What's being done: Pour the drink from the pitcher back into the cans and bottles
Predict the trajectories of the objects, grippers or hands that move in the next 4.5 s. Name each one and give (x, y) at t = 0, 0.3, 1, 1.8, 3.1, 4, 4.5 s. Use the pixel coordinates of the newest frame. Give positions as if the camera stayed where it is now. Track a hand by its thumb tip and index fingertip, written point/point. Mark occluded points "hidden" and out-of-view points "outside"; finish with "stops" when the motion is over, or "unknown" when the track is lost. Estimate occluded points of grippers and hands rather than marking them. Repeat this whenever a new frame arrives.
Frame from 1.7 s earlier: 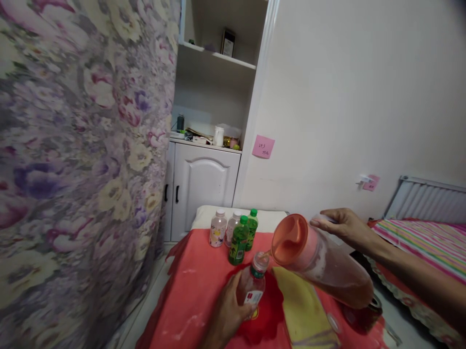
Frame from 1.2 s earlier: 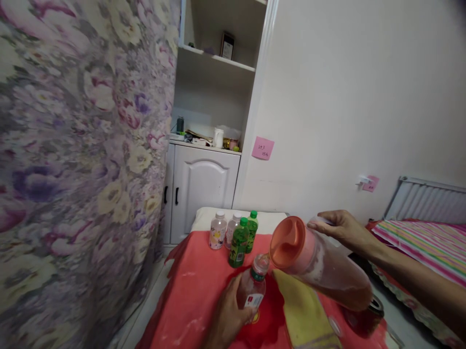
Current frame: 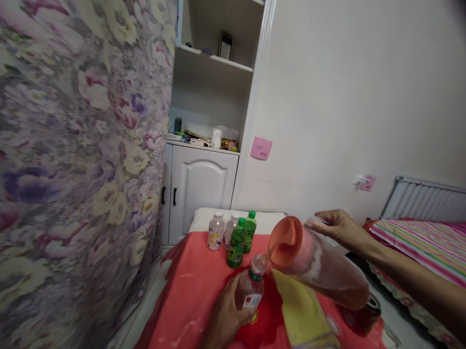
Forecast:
clear pitcher with orange lid: (318, 263) (319, 263) (319, 263) (316, 264) (315, 262) (307, 269) (307, 266)
right hand: (305, 223)/(324, 234) (306, 223)/(322, 235) (304, 223)/(321, 235) (302, 224)/(321, 235) (303, 223)/(319, 234) (334, 239)/(344, 260) (338, 262)/(340, 282)

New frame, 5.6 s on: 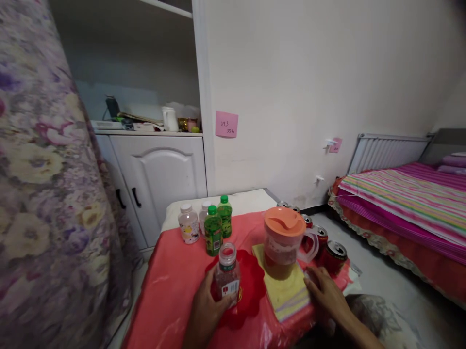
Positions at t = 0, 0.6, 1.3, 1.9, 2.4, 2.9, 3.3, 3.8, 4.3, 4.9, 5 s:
clear bottle with white and red label: (228, 277) (228, 280) (228, 281) (227, 280) (229, 283) (229, 289) stops
white bottle cap: hidden (290, 304) (242, 256) (226, 254) (222, 259) (221, 259) (222, 260) (226, 255) stops
left hand: (231, 291)/(222, 264) (230, 296)/(221, 265) (231, 300)/(224, 265) (230, 301)/(224, 265) (231, 301)/(224, 266) (236, 303)/(228, 267) (236, 304)/(229, 266) (236, 304)/(229, 266) (236, 304)/(228, 266) (231, 307)/(228, 268) (231, 307)/(228, 267)
right hand: (306, 277)/(303, 269) (287, 310)/(284, 297) (240, 267)/(239, 247) (235, 259)/(215, 251) (231, 260)/(216, 276) (228, 259)/(215, 272) (227, 262)/(217, 276) (229, 265)/(220, 255) (227, 266)/(228, 249) (226, 266)/(227, 252) (224, 269)/(223, 250)

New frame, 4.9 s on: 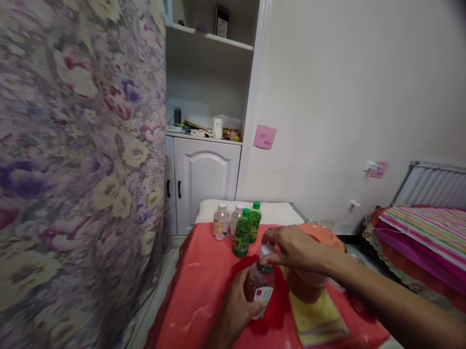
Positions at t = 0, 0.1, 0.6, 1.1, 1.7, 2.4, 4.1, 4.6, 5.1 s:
clear bottle with white and red label: (260, 286) (260, 286) (259, 285) (260, 285) (266, 255) (287, 210) (295, 222) (298, 218) (298, 218)
white bottle cap: (267, 252) (268, 252) (268, 253) (266, 254) (277, 225) (294, 193) (301, 206) stops
green bottle cap: (246, 212) (246, 212) (246, 212) (246, 212) (246, 212) (246, 212) (246, 212) (246, 212) (252, 226)
left hand: (260, 305)/(259, 267) (260, 305)/(259, 266) (259, 306)/(258, 267) (259, 306)/(259, 268) (255, 291)/(247, 260) unknown
right hand: (265, 261)/(265, 250) (263, 263)/(261, 247) (270, 262)/(261, 253) (269, 265)/(262, 255) (275, 234)/(270, 226) (293, 198)/(289, 192) (299, 208)/(297, 199) (281, 204)/(275, 198) (248, 219)/(242, 216)

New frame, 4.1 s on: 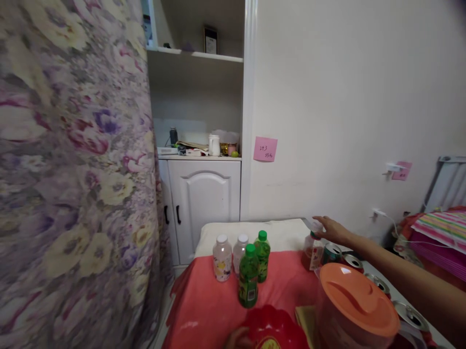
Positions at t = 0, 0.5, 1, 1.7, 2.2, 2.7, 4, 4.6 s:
clear bottle with white and red label: (314, 250) (322, 255) stops
green plastic bottle: (248, 278) (248, 278) (250, 281) (254, 348) outside outside outside outside
green bottle cap: (250, 249) (250, 249) (259, 275) outside outside outside outside outside
right hand: (316, 232)/(313, 218) (295, 234)/(285, 225) (254, 261)/(247, 255) outside outside outside outside outside

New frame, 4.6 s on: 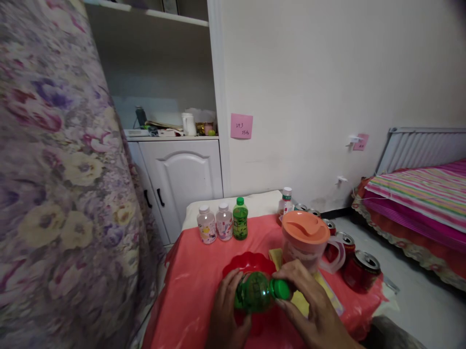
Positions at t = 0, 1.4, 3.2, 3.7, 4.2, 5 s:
clear pitcher with orange lid: (303, 243) (303, 243) hidden (289, 261) (289, 259) (290, 254)
green plastic bottle: (255, 293) (239, 276) (243, 278) (245, 281) stops
green bottle cap: (282, 290) (328, 294) (327, 303) stops
left hand: (239, 310)/(242, 275) (248, 291)/(233, 270) (247, 296)/(238, 271) (248, 302)/(240, 269) (246, 303)/(240, 270) (246, 306)/(241, 271)
right hand: (281, 298)/(275, 284) (331, 301)/(323, 287) unknown

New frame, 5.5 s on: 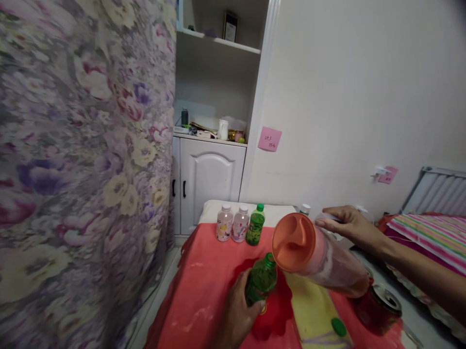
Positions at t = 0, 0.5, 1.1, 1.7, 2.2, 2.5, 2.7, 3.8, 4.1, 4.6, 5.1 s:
right hand: (316, 221)/(332, 233) (314, 220)/(333, 232) (315, 219)/(336, 229) stops

